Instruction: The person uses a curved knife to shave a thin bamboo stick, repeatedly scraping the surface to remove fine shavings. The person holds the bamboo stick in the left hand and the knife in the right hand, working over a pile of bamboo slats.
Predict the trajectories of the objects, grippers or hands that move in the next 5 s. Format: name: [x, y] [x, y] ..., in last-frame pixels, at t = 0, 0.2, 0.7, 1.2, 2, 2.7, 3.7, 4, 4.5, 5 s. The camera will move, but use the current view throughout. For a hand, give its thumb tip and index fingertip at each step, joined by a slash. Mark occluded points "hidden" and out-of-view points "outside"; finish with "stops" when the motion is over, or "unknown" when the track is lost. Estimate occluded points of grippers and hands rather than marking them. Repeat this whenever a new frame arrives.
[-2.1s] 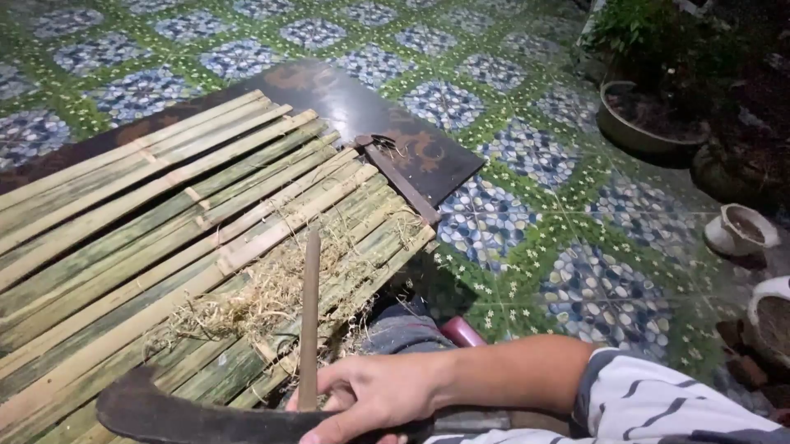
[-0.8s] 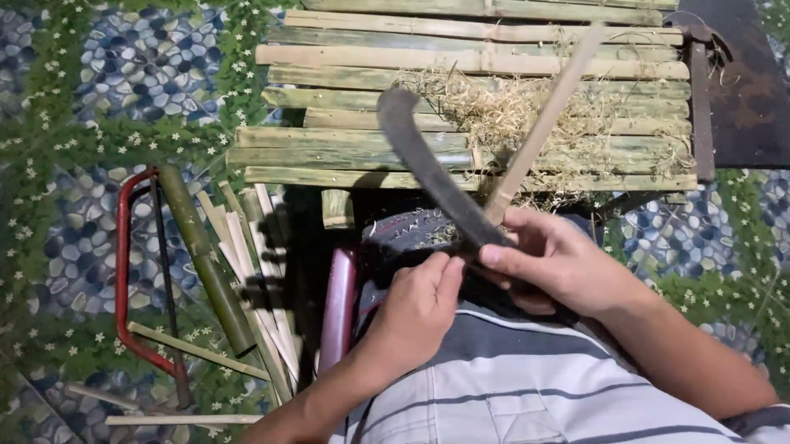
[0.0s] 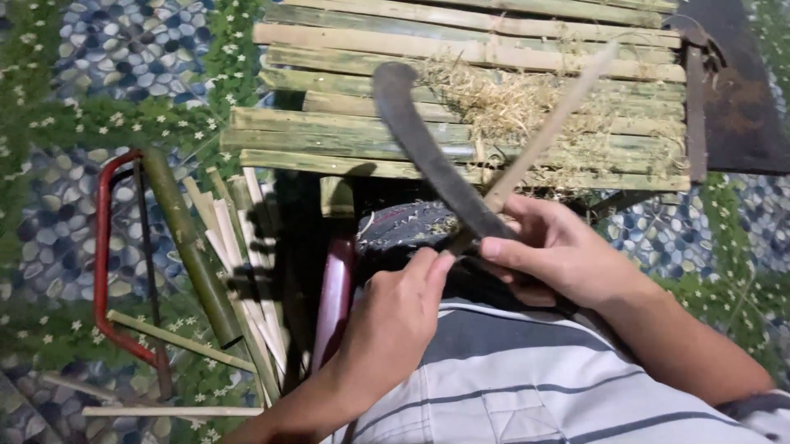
curved knife: [479, 220] [511, 183] [484, 213] [500, 201] [513, 176] [516, 177] [517, 188] [490, 209] [509, 194] [512, 181]
thin bamboo stick: [510, 179] [504, 175] [513, 179] [515, 185] [492, 199] [489, 221] stops
left hand: [449, 267]/[434, 285] [439, 268]/[416, 286] [444, 271]/[446, 271] [438, 277]/[419, 293] [429, 291]/[415, 308] [431, 304]/[411, 318] [411, 310]/[397, 323] [414, 303]/[404, 316] [409, 306]/[392, 319] [415, 306]/[396, 319]
right hand: [484, 249]/[476, 237] [518, 214]/[519, 225] [487, 245]/[498, 243] [504, 240]/[503, 239] [513, 216]/[504, 215] [518, 212]/[499, 207] [519, 223]/[503, 224] [497, 245]/[500, 245] [517, 231]/[503, 236] [517, 218]/[526, 230]

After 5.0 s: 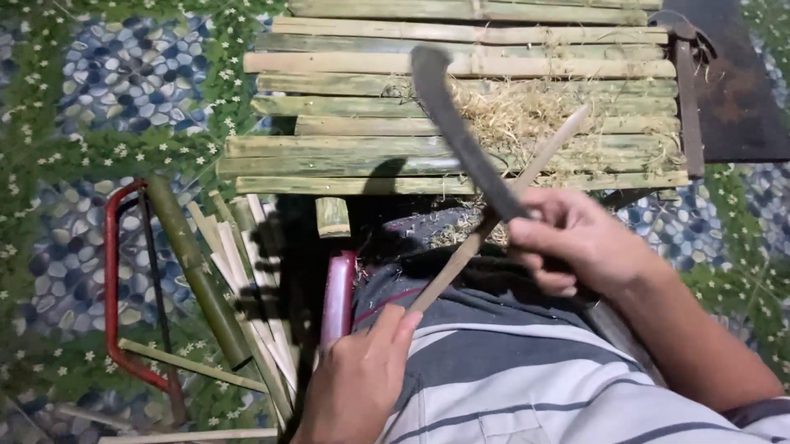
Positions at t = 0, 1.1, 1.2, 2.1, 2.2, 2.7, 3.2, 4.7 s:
curved knife: [501, 200] [500, 200] [522, 185] [508, 195] [508, 197] [549, 163] [575, 153] [530, 191]
thin bamboo stick: [479, 236] [471, 249] [474, 251] [465, 254] [468, 257] [465, 266] [470, 268] [498, 244]
left hand: [414, 327]/[397, 341] [402, 339]/[384, 355] [406, 339]/[389, 355] [406, 340]/[388, 358] [401, 346]/[390, 355] [395, 357]/[378, 371] [399, 356]/[379, 367] [432, 300]/[402, 345]
right hand: [509, 236]/[519, 248] [509, 235]/[514, 246] [529, 214]/[543, 233] [504, 225]/[520, 233] [513, 235]/[518, 243] [550, 186]/[567, 214] [574, 173]/[580, 191] [541, 219]/[544, 237]

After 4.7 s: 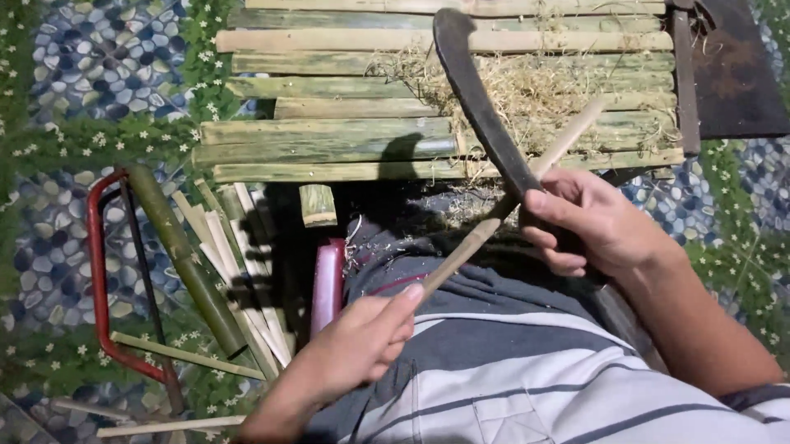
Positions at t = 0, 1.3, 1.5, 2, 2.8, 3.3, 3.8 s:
curved knife: [518, 174] [506, 192] [517, 173] [491, 195] [487, 198] [478, 204] [484, 199]
thin bamboo stick: [486, 229] [473, 247] [470, 252] [459, 259] [463, 252] [457, 252] [450, 226]
left hand: [419, 289]/[389, 335] [429, 284]/[400, 335] [426, 284]/[411, 339] [417, 291]/[391, 357] [422, 288]/[399, 354] [421, 287]/[400, 345] [419, 262]/[412, 318]
right hand: [529, 203]/[533, 221] [520, 223]/[528, 242] [523, 199]/[537, 215] [501, 223]/[517, 244] [502, 229]/[505, 244] [492, 235]/[507, 247] [495, 231]/[469, 235]

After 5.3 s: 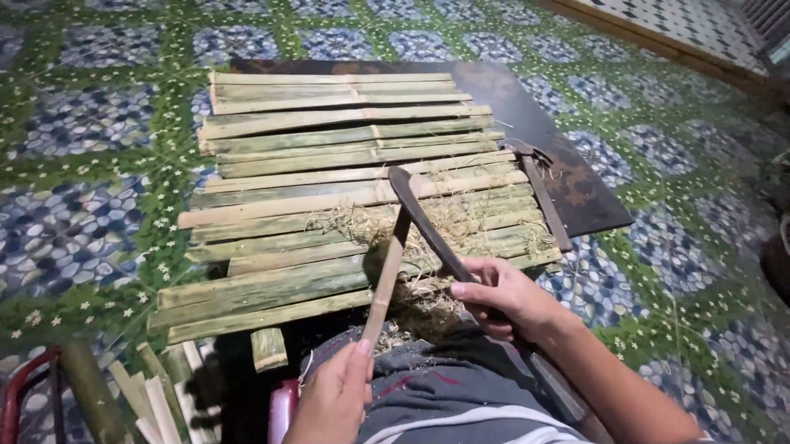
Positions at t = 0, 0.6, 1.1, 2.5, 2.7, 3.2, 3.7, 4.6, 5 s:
curved knife: [457, 270] [476, 264] [430, 323] [416, 306] [421, 301] [435, 273] [406, 311] [382, 328] [386, 321]
thin bamboo stick: [384, 291] [369, 290] [378, 379] [345, 288] [382, 306] [377, 278] [424, 287] [404, 247] [401, 252]
left hand: [363, 345]/[368, 383] [348, 351]/[354, 381] [351, 327]/[329, 348] [343, 281]/[359, 299] [392, 317]/[405, 337] [391, 304]/[411, 331] [396, 353]/[395, 383] [401, 384]/[434, 388] [375, 355]/[363, 371]
right hand: [452, 293]/[459, 294] [461, 296]/[454, 289] [424, 359]/[417, 343] [406, 340]/[405, 337] [412, 326]/[414, 324] [434, 286]/[421, 259] [420, 331]/[414, 335] [395, 352]/[395, 347] [391, 342]/[372, 333]

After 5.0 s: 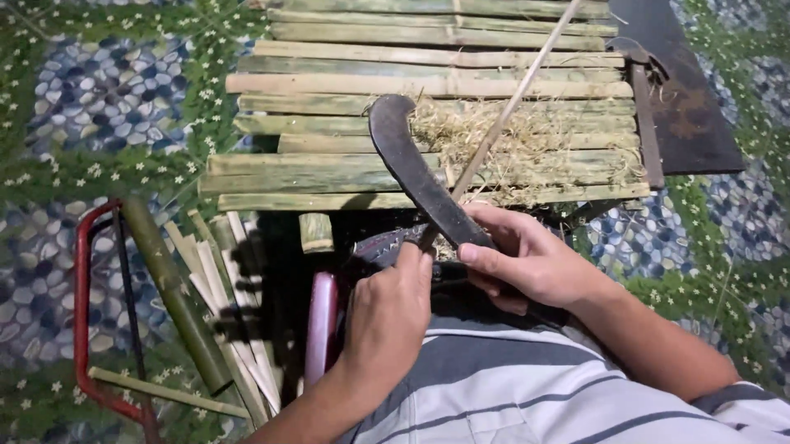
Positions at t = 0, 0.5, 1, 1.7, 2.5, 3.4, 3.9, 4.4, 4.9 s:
curved knife: [459, 228] [456, 231] [452, 224] [450, 223] [444, 229] [433, 249] [459, 203] [447, 228] [495, 177]
thin bamboo stick: [481, 154] [444, 161] [472, 181] [465, 200] [459, 202] [461, 202] [432, 207] [441, 235] [445, 262]
left hand: [433, 262]/[417, 276] [422, 254]/[417, 275] [435, 281]/[428, 293] [434, 297]/[421, 315] [427, 307]/[419, 334] [427, 295]/[421, 308] [414, 284]/[401, 300] [416, 315]/[411, 321] [412, 339]/[396, 358]
right hand: [464, 252]/[439, 238] [460, 257]/[441, 198] [457, 253]/[454, 246] [457, 254]/[470, 252] [448, 256]/[461, 257] [435, 279]/[434, 275] [462, 230]/[446, 205] [454, 252]/[446, 259] [502, 191]/[512, 210]

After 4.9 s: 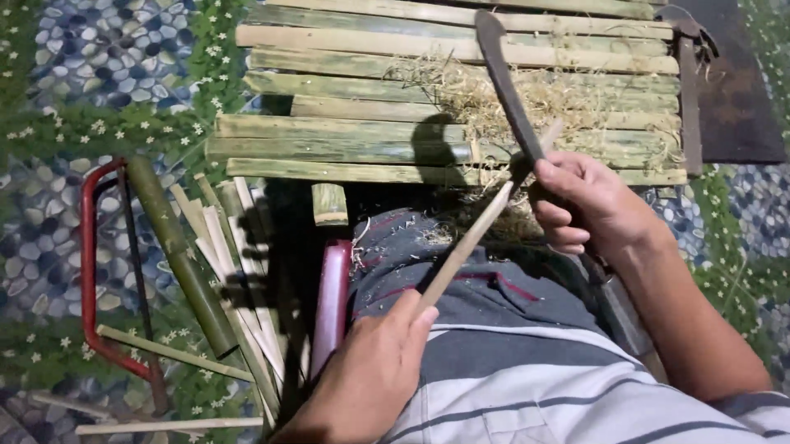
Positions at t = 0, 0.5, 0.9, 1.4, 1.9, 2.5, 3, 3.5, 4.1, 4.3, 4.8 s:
curved knife: [533, 150] [503, 173] [517, 165] [490, 195] [528, 155] [546, 147] [531, 165] [513, 187] [528, 175] [533, 167] [527, 174]
thin bamboo stick: [469, 241] [469, 229] [469, 239] [464, 232] [457, 247] [457, 259] [467, 253] [468, 256] [460, 269] [459, 271] [450, 279]
left hand: [430, 318]/[411, 337] [436, 305]/[417, 314] [438, 309]/[418, 323] [434, 305]/[416, 317] [416, 324]/[401, 338] [416, 331]/[392, 354] [440, 284]/[430, 336] [442, 282]/[428, 333] [415, 315]/[404, 365] [420, 316]/[410, 364] [415, 325]/[400, 380]
right hand: [541, 167]/[548, 188] [509, 202]/[510, 208] [519, 192]/[528, 203] [496, 222]/[506, 228] [531, 182]/[552, 208] [548, 167]/[552, 182] [541, 194]/[536, 203] [518, 218]/[527, 230] [536, 208]/[550, 224] [537, 189]/[537, 200] [537, 201]/[493, 181]

